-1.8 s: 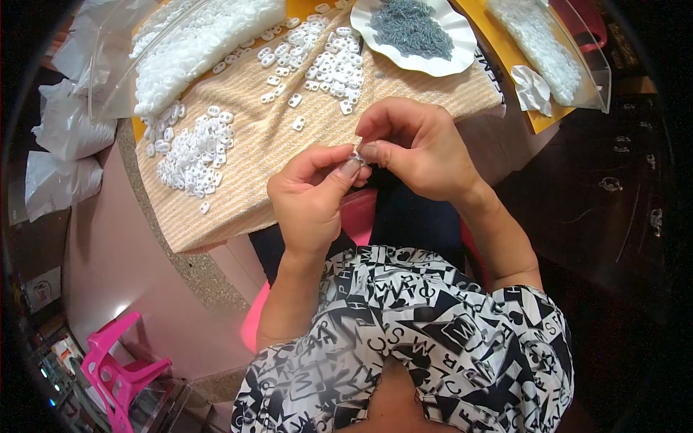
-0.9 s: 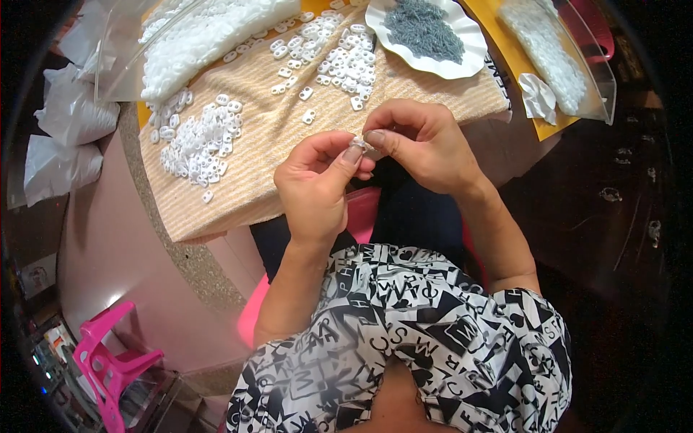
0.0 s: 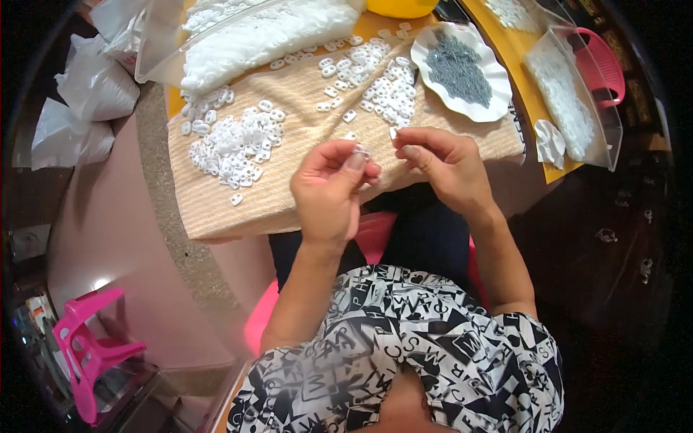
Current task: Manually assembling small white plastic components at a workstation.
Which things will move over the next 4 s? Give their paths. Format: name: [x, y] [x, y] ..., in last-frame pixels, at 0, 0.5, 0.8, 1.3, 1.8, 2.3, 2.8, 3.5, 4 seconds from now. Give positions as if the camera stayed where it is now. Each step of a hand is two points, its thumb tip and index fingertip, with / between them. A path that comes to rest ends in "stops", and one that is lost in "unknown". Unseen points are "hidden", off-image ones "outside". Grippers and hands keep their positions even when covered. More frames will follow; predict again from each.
small white plastic two-hole insert: [361, 153] [300, 137] [310, 132] [317, 141] [333, 141] [394, 173] [390, 168] [396, 172] [399, 173]
white oval plastic housing: hidden hidden hidden hidden [368, 73] [411, 170] [408, 161] stops
left hand: [356, 155]/[352, 145] [298, 143]/[291, 131] [306, 138]/[301, 126] [316, 146]/[310, 134] [332, 145]/[328, 134] [387, 179]/[387, 161] [382, 172]/[384, 157] [390, 174]/[391, 160] [394, 175]/[393, 162]
right hand: [408, 150]/[401, 143] [343, 67]/[338, 64] [347, 63]/[342, 61] [327, 78]/[323, 76] [371, 81]/[361, 65] [420, 176]/[407, 156] [415, 165]/[400, 151] [420, 169]/[413, 155] [420, 171]/[414, 160]

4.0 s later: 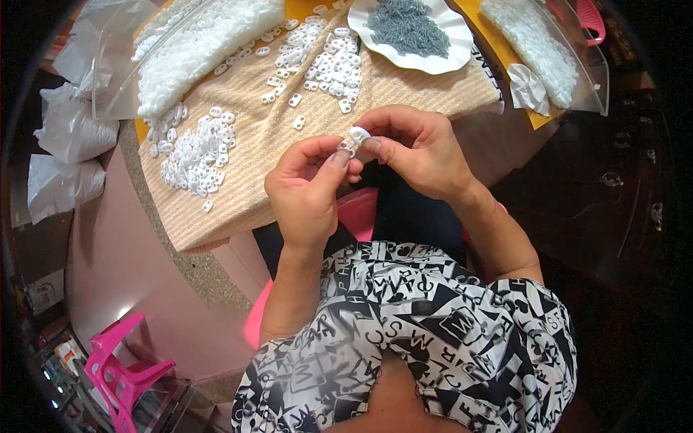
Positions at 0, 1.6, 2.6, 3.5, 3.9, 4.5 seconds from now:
small white plastic two-hole insert: [346, 148] [357, 165] [351, 163] [346, 143] [346, 154] hidden
white oval plastic housing: [357, 136] [360, 162] [354, 161] [348, 139] [349, 152] hidden
left hand: [341, 152]/[339, 139] [366, 175]/[356, 153] [343, 171]/[349, 149] [331, 153]/[336, 128] [336, 157]/[339, 141] [349, 157]/[343, 135]
right hand: [368, 142]/[360, 132] [369, 161]/[367, 154] [371, 163]/[357, 152] [364, 140]/[355, 128] [364, 152]/[353, 143] [377, 32]/[375, 25]

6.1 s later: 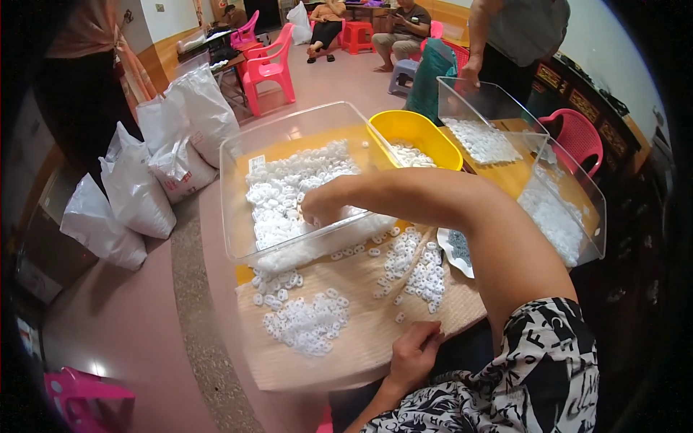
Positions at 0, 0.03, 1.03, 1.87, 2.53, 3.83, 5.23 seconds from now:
handful of white plastic housings: [314, 220] [313, 221] [385, 271] [380, 275] [381, 273] [393, 266] [393, 266]
left hand: [439, 334]/[436, 326] [438, 335]/[436, 327] [393, 304]/[392, 294] [373, 280]/[369, 275] [384, 301]/[385, 286] [381, 297]/[384, 292] [380, 310]/[380, 301]
right hand: [319, 227]/[318, 223] [320, 226]/[318, 222] [400, 282]/[391, 272] [394, 271]/[388, 260] [399, 275]/[403, 272] [460, 241]/[456, 236] [472, 227]/[470, 225]

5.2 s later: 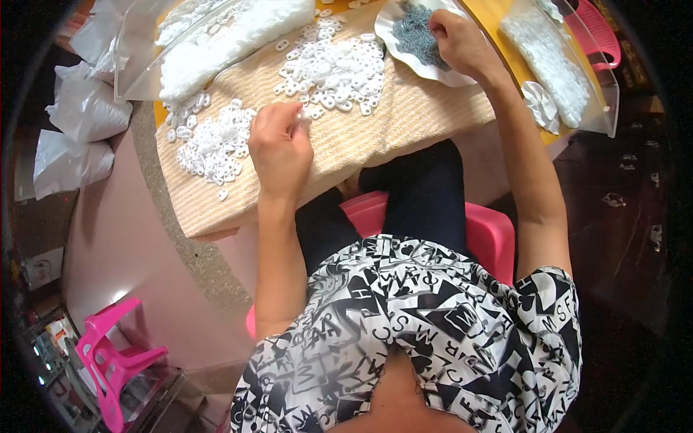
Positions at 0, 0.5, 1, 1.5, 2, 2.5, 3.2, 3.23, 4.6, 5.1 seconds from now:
small white plastic two-hole insert: hidden hidden hidden hidden hidden hidden [336, 121] [336, 124] [366, 150] [361, 142]
tiny metal spring: hidden [440, 35] [441, 48] hidden hidden hidden [375, 100] [372, 106] [367, 145] [364, 142]
left hand: [302, 120]/[300, 107] [315, 113]/[318, 109] [310, 119]/[307, 110] [308, 128]/[305, 123] [311, 130]/[307, 123] [312, 131]/[307, 124] [329, 127]/[328, 116] [330, 130]/[330, 118] [366, 152]/[366, 145] [357, 145]/[355, 136]
right hand: [435, 28]/[433, 26] [443, 29]/[439, 30] [446, 50]/[442, 47] [432, 49]/[428, 47] [427, 46]/[422, 40] [432, 41]/[425, 34] [385, 92]/[378, 93] [380, 104]/[374, 105] [375, 144]/[376, 148] [386, 126]/[373, 123]

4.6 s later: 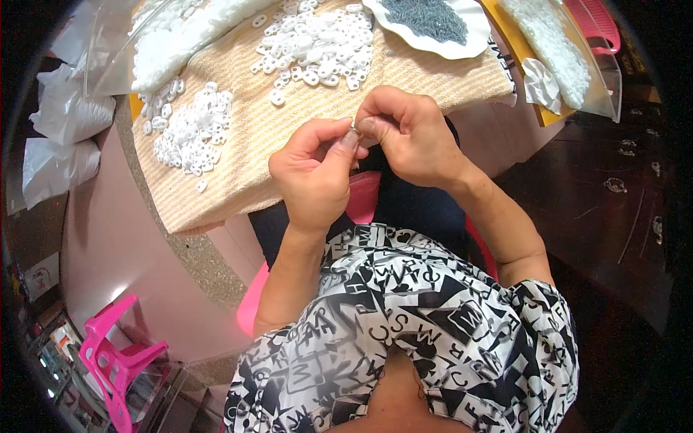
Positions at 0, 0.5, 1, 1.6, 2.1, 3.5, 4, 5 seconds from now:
small white plastic two-hole insert: [353, 129] [347, 121] [243, 108] [242, 109] [325, 115] [341, 123] [343, 123] [347, 132]
white oval plastic housing: [277, 97] [277, 97] [277, 97] [315, 97] [350, 99] [362, 109] [360, 111] [356, 124]
left hand: [353, 131]/[352, 123] [343, 124]/[340, 114] [243, 117]/[236, 107] [238, 117]/[233, 107] [317, 120]/[319, 108] [335, 129]/[334, 115] [339, 129]/[335, 116] [342, 135]/[342, 122]
right hand: [362, 123]/[364, 127] [375, 102]/[360, 99] [366, 94]/[363, 85] [297, 97]/[294, 89] [365, 97]/[345, 89] [369, 117]/[358, 103] [368, 116]/[357, 102] [364, 127]/[350, 116]

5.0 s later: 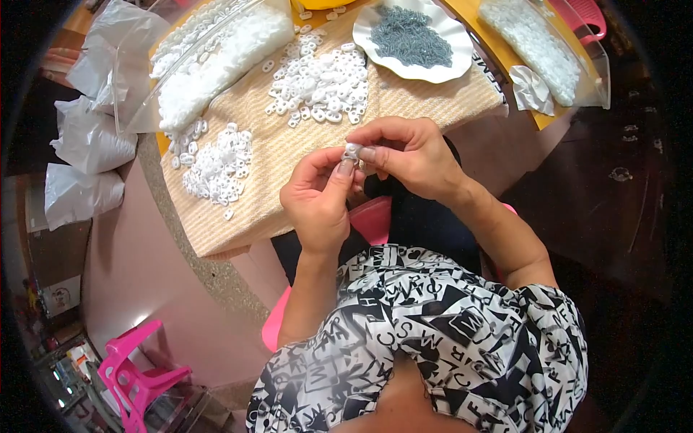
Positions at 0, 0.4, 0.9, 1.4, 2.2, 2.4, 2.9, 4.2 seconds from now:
small white plastic two-hole insert: [350, 158] [350, 146] [354, 176] [352, 164] [356, 172] [351, 171] [353, 146] hidden
white oval plastic housing: [353, 150] [350, 136] [357, 171] [354, 159] [357, 169] [352, 168] [354, 144] hidden
left hand: [345, 161]/[344, 150] [344, 152]/[344, 140] [357, 180]/[351, 151] [357, 175]/[351, 148] [362, 179]/[352, 165] [355, 179]/[347, 158] [343, 158]/[333, 130] [273, 137]/[266, 130]
right hand: [362, 152]/[350, 144] [361, 139]/[350, 132] [366, 166]/[360, 162] [366, 151]/[361, 150] [366, 164]/[363, 163] [363, 161]/[356, 161] [365, 142]/[355, 136] [404, 38]/[405, 40]

